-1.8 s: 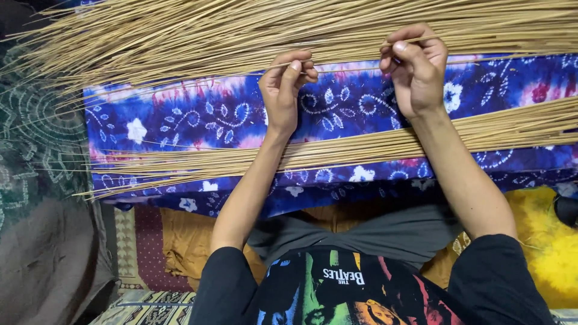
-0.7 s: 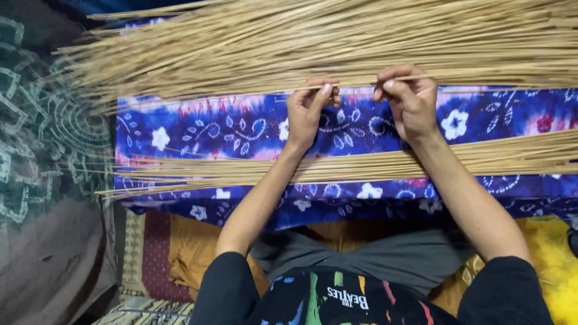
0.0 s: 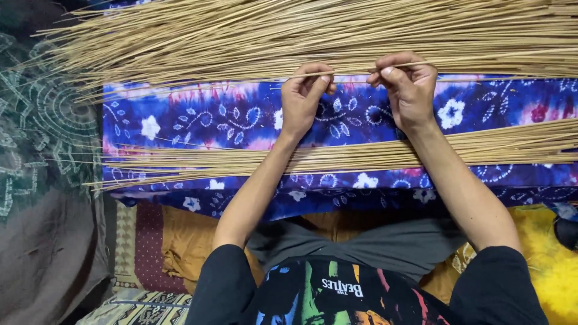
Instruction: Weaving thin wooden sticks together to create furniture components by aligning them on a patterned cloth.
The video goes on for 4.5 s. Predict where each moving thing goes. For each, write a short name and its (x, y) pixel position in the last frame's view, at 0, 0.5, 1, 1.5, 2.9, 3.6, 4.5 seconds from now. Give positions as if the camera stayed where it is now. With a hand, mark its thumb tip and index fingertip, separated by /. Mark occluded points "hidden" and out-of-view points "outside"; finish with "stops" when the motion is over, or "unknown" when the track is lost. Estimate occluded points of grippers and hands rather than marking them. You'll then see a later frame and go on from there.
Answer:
left hand: (329, 79)/(331, 69) (326, 78)/(327, 70) (334, 84)/(333, 73) (322, 72)/(327, 64) (329, 77)/(332, 68) (325, 76)/(327, 66) (314, 69)/(318, 61)
right hand: (383, 72)/(383, 64) (373, 76)/(374, 66) (366, 75)/(363, 67) (380, 65)/(379, 60) (354, 78)/(355, 68) (372, 70)/(366, 89) (391, 57)/(387, 54)

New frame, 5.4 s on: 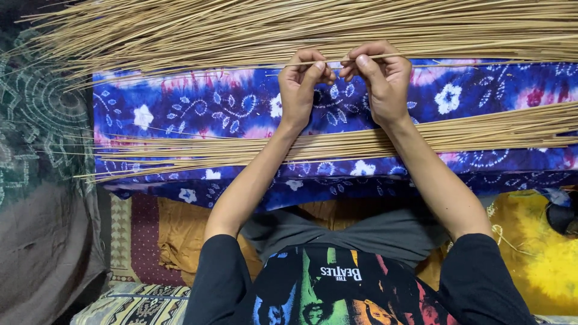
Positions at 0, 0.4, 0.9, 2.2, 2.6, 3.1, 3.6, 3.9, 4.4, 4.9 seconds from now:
thin wooden stick: (336, 61) (333, 64) (343, 58) (356, 54) (357, 57) (362, 57) (365, 56) (366, 57) (371, 56) (373, 56)
left hand: (322, 65)/(324, 60) (315, 65)/(319, 63) (303, 55)/(313, 51) (306, 56)/(316, 51) (313, 60)/(323, 54) (323, 62)/(335, 58) (318, 61)/(329, 56) (322, 62)/(333, 58) (315, 56)/(324, 56) (324, 61)/(331, 57)
right hand: (358, 59)/(353, 54) (351, 64)/(347, 59) (377, 51)/(374, 48) (383, 48)/(380, 44) (381, 50)/(378, 45) (385, 48)/(382, 33) (366, 56)/(364, 51) (358, 61)/(358, 54) (369, 57)/(367, 51) (370, 55)/(371, 50)

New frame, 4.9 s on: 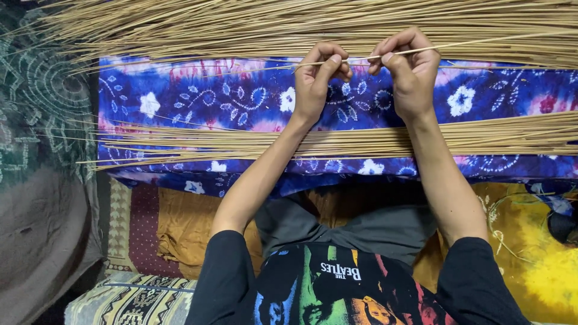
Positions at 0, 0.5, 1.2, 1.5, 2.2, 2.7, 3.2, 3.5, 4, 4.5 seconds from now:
thin wooden stick: (388, 55) (400, 54) (415, 49) (430, 38) (428, 45) (421, 52) (414, 50) (402, 52) (394, 44) (375, 47)
left hand: (338, 59)/(345, 55) (343, 65)/(344, 58) (339, 64)/(346, 57) (349, 67)/(356, 57) (345, 62)/(350, 54) (337, 60)/(340, 53) (291, 43)/(290, 35) (296, 39)/(299, 41) (320, 48)/(321, 41) (330, 57)/(330, 48)
right hand: (385, 55)/(386, 49) (385, 56)/(386, 51) (397, 54)/(395, 48) (414, 44)/(416, 34) (377, 58)/(378, 49) (381, 57)/(383, 50) (387, 54)/(388, 47) (376, 57)/(378, 50) (386, 48)/(386, 40) (380, 51)/(380, 42)

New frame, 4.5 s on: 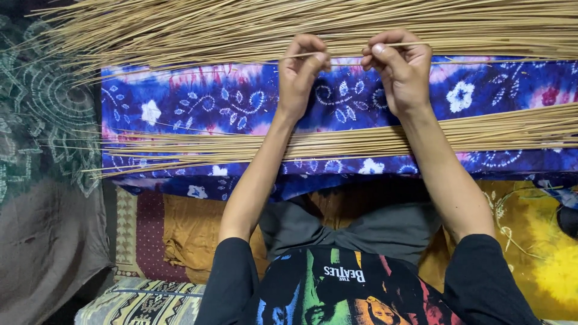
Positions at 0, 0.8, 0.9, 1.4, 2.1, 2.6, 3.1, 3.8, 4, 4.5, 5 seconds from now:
thin wooden stick: (370, 46) (356, 46) (353, 49) (344, 52) (343, 58) (340, 58) (335, 60) (327, 57) (322, 63) (311, 62) (303, 58)
left hand: (325, 58)/(324, 48) (313, 55)/(314, 49) (314, 58)/(316, 51) (325, 58)/(323, 52) (331, 59)/(331, 55) (332, 64)/(332, 58) (333, 65)/(334, 57) (328, 60)/(329, 52) (334, 64)/(335, 57) (329, 64)/(330, 55) (329, 60)/(328, 53)
right hand: (375, 50)/(374, 41) (378, 47)/(378, 40) (375, 50)/(374, 42) (367, 55)/(367, 46) (358, 55)/(356, 48) (355, 61)/(356, 51) (355, 64)/(359, 53) (365, 56)/(368, 49) (357, 60)/(359, 52) (367, 54)/(371, 49) (364, 56)/(364, 49)

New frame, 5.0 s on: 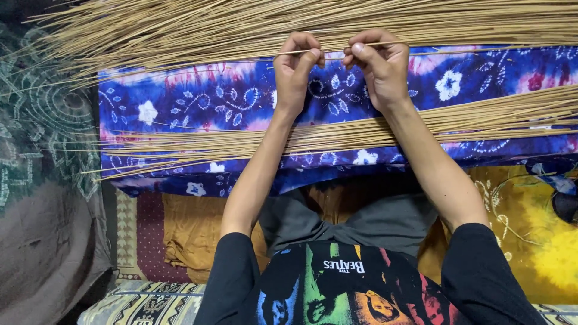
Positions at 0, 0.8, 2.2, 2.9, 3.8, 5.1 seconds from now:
thin wooden stick: (294, 52) (275, 57) (254, 70) (252, 66) (270, 53) (322, 47)
left hand: (319, 54)/(319, 47) (321, 54)/(319, 46) (330, 57)/(330, 50) (315, 53)/(314, 46) (313, 45)/(314, 43) (324, 45)/(328, 40)
right hand: (355, 48)/(354, 41) (358, 47)/(359, 39) (357, 50)/(356, 43) (406, 23)/(393, 24) (362, 43)/(355, 32) (366, 38)/(365, 32)

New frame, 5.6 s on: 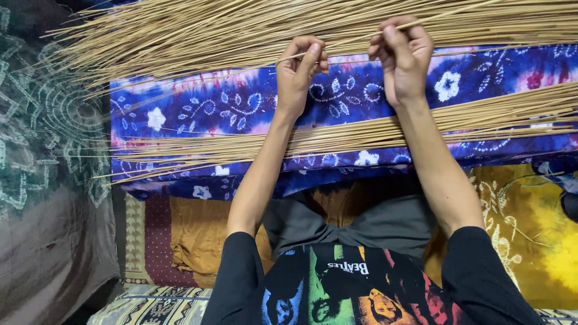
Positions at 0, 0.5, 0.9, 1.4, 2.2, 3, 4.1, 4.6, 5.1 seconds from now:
thin wooden stick: (343, 44) (341, 41) (340, 55) (343, 42) (371, 100) hidden hidden hidden hidden
small bundle of wooden sticks: (345, 136) (345, 136) (345, 136) (345, 136) (345, 136) (353, 153) (354, 126) (347, 132) (347, 132)
left hand: (317, 48)/(322, 45) (306, 47)/(309, 41) (315, 50)/(318, 45) (302, 46)/(305, 40) (320, 131)/(320, 105) (310, 151)/(315, 147) (304, 143)/(304, 123) (337, 77)/(337, 67) (351, 70)/(355, 65)
right hand: (386, 31)/(386, 25) (396, 22)/(395, 46) (346, 59)/(348, 49) (373, 38)/(370, 31) (417, 93)/(412, 88) (397, 147)/(398, 132) (407, 133)/(419, 109) (396, 66)/(394, 60) (378, 69)/(384, 64)

